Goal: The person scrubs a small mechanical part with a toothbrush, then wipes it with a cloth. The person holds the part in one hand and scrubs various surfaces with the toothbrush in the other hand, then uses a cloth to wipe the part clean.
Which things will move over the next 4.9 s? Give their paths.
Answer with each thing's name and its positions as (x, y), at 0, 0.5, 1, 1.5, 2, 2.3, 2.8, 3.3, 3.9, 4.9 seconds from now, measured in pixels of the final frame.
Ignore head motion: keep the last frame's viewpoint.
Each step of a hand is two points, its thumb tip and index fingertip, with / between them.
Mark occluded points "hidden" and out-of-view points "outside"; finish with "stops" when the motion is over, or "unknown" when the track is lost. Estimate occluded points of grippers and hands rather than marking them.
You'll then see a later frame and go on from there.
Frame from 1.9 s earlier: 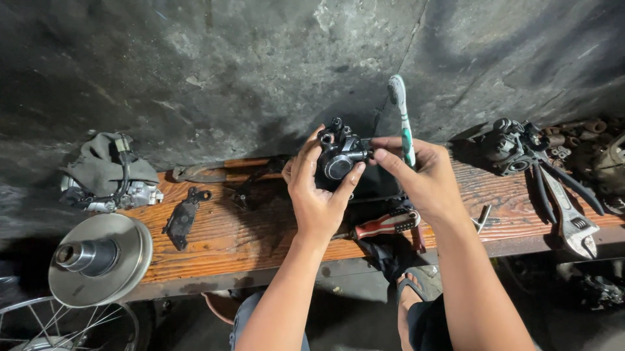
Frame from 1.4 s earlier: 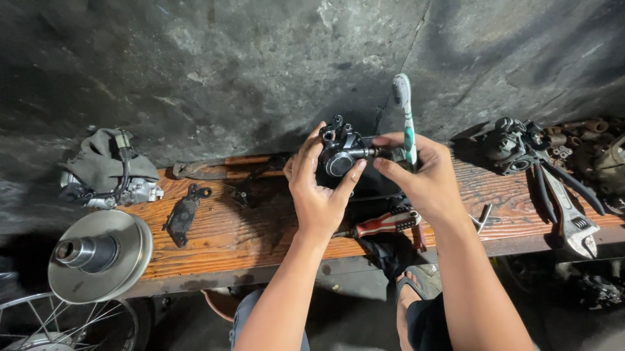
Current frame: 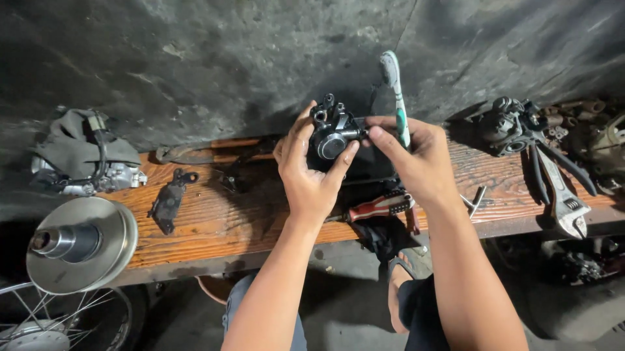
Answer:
black metal brake caliper: (333, 133) (332, 132) (333, 133) (333, 131) (329, 130) (328, 131) (322, 134) (320, 135) (320, 135) (331, 135)
green and white toothbrush: (400, 109) (402, 107) (399, 106) (383, 118) (393, 149) (383, 154) (378, 142) (372, 140) (375, 144) (389, 121)
small metal bolt: (368, 134) (374, 132) (375, 132) hidden hidden hidden hidden (370, 151) stops
left hand: (357, 144)/(321, 116) (356, 144)/(320, 115) (357, 145)/(322, 117) (358, 142)/(325, 115) (353, 140)/(318, 113) (353, 141)/(319, 112) (347, 142)/(316, 120) (343, 146)/(312, 139) (341, 146)/(310, 140) (339, 155)/(315, 115)
right hand: (368, 131)/(366, 123) (368, 141)/(373, 123) (368, 137)/(371, 121) (371, 139)/(380, 130) (387, 153)/(386, 146) (378, 161)/(378, 154) (386, 148)/(389, 141) (382, 151)/(385, 146) (386, 156)/(388, 152) (395, 131)/(399, 116)

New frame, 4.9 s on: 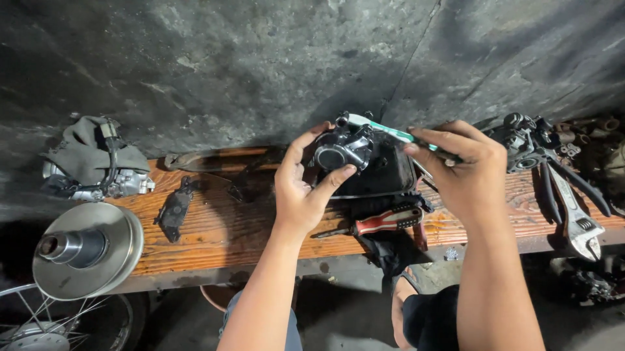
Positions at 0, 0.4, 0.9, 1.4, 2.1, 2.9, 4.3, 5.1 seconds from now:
black metal brake caliper: (342, 148) (336, 137) (331, 137) (321, 134) (324, 140) (324, 137) (327, 138) (332, 137)
green and white toothbrush: (400, 136) (428, 129) (407, 145) (422, 140) (405, 144) (403, 133) (391, 163) (409, 165)
left hand: (350, 168)/(326, 128) (340, 158)/(315, 123) (337, 157)/(317, 126) (322, 152)/(303, 124) (330, 153)/(294, 111) (326, 148)/(317, 132) (315, 146)/(316, 123) (313, 139)/(325, 125)
right hand: (406, 146)/(411, 130) (429, 140)/(436, 121) (413, 157)/(416, 144) (427, 150)/(430, 134) (418, 159)/(409, 145) (413, 149)/(412, 139) (394, 169)/(400, 161) (412, 173)/(413, 166)

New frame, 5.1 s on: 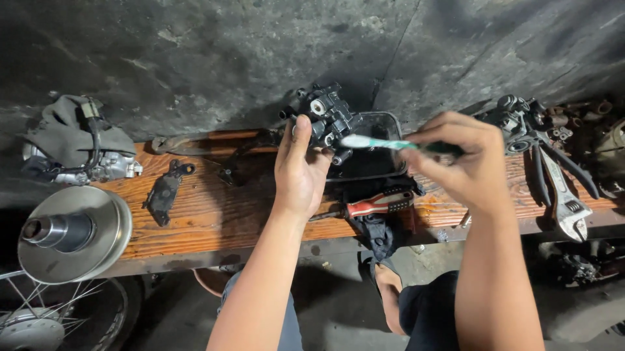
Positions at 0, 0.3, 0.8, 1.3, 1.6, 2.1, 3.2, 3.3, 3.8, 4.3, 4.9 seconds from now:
black metal brake caliper: (322, 117) (325, 120) (316, 119) (318, 122) (322, 125) (333, 127) (324, 121) (325, 121) (327, 123) (324, 123) (329, 121)
green and white toothbrush: (400, 145) (397, 145) (408, 119) (387, 145) (397, 126) (380, 128) (395, 131) (408, 120) (388, 128) (374, 148) (383, 156)
left hand: (302, 119)/(315, 106) (303, 121)/(313, 114) (296, 121)/(314, 113) (345, 136)/(318, 114) (340, 137)/(320, 105) (356, 146)/(335, 114) (352, 144)/(322, 107) (350, 141)/(321, 104) (349, 143)/(327, 109) (341, 149)/(291, 97) (352, 143)/(297, 104)
right hand: (403, 154)/(404, 146) (395, 153)/(405, 139) (410, 126)/(417, 117) (382, 152)/(385, 143) (406, 132)/(408, 130) (387, 138)/(394, 128) (400, 140)/(404, 133) (413, 126)/(419, 124) (390, 134)/(398, 126) (379, 153)/(384, 142) (381, 159)/(382, 152)

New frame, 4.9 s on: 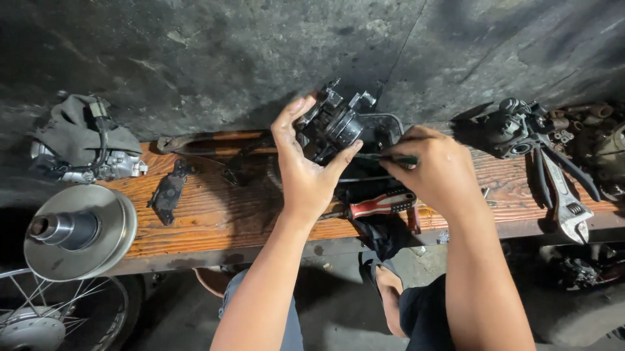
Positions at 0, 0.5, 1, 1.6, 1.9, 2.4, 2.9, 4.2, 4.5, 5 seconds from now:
black metal brake caliper: (335, 122) (341, 132) (353, 141) (349, 140) (351, 141) (341, 130) (339, 128) (338, 129) (337, 126) (331, 130)
green and white toothbrush: (387, 158) (418, 119) (393, 129) (386, 124) (394, 117) (430, 123) (422, 116) (435, 104) (397, 152) (413, 127)
left hand: (357, 144)/(303, 105) (352, 153)/(321, 107) (360, 164)/(334, 106) (359, 163)/(336, 108) (360, 163)/(336, 109) (346, 156)/(319, 103) (345, 154)/(327, 107) (353, 153)/(321, 106) (358, 153)/(327, 111) (347, 148)/(310, 99)
right hand: (385, 161)/(386, 154) (427, 128)/(428, 113) (407, 136)/(404, 121) (408, 124)/(404, 117) (407, 122)/(411, 110) (438, 132)/(439, 118) (430, 121)/(431, 118) (437, 115)/(447, 102) (398, 155)/(402, 148) (419, 136)/(425, 124)

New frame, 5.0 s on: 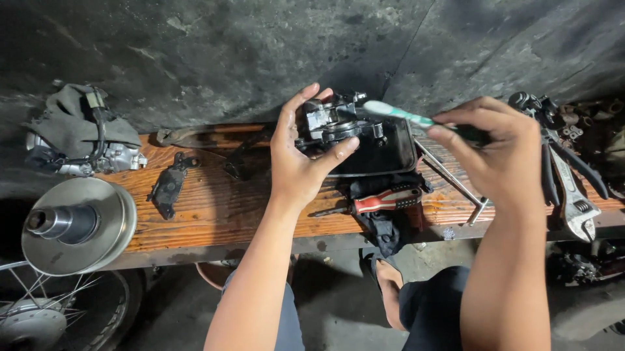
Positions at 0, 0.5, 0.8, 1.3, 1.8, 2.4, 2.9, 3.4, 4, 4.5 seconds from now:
black metal brake caliper: (337, 123) (341, 127) (341, 128) (332, 127) (350, 135) (360, 141) (356, 140) (350, 130) (345, 131) (344, 126)
green and white toothbrush: (422, 121) (419, 106) (403, 119) (431, 101) (386, 135) (390, 136) (387, 136) (407, 140) (394, 131) (393, 136)
left hand: (353, 142)/(316, 90) (338, 129)/(324, 92) (339, 129)/(327, 95) (322, 121)/(321, 95) (362, 162)/(332, 90) (372, 165)/(350, 99) (364, 159)/(346, 99) (369, 157)/(348, 98) (364, 152)/(330, 91) (365, 149)/(334, 95)
right hand: (427, 131)/(434, 118) (422, 114)/(439, 103) (414, 127)/(422, 114) (435, 107)/(451, 97) (401, 144)/(399, 131) (404, 140)/(405, 130) (404, 142)/(403, 127) (407, 147)/(412, 134) (402, 139)/(409, 127) (400, 145)/(401, 133)

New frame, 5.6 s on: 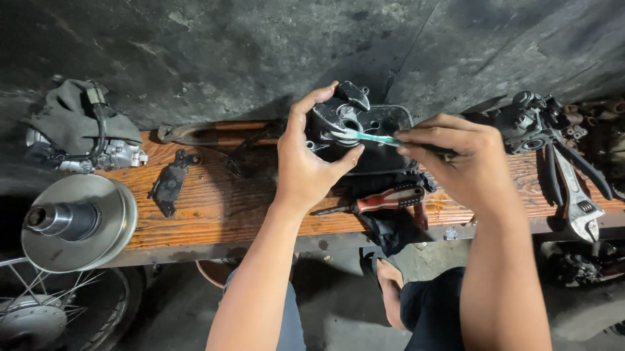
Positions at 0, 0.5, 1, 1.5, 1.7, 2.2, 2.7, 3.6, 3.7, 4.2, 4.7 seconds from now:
black metal brake caliper: (341, 117) (353, 122) (357, 131) (349, 124) (350, 121) (341, 123) (346, 119) (339, 115) (339, 115) (340, 114) (337, 120)
green and white toothbrush: (389, 140) (388, 142) (380, 143) (408, 136) (393, 146) (424, 113) (412, 116) (416, 105) (416, 104) (380, 124) (372, 131)
left hand: (362, 144)/(330, 92) (364, 154)/(348, 96) (369, 163)/(355, 104) (365, 150)/(343, 102) (365, 147)/(343, 99) (362, 141)/(337, 92) (368, 145)/(338, 95) (361, 144)/(326, 97) (361, 144)/(326, 98) (362, 143)/(330, 95) (355, 136)/(304, 79)
right hand: (401, 149)/(396, 138) (403, 148)/(399, 136) (399, 143)/(389, 137) (418, 137)/(420, 132) (400, 149)/(401, 140) (436, 120)/(436, 112) (421, 121)/(427, 115) (424, 117)/(429, 112) (423, 112)/(427, 111) (389, 135)/(394, 130) (379, 141)/(386, 129)

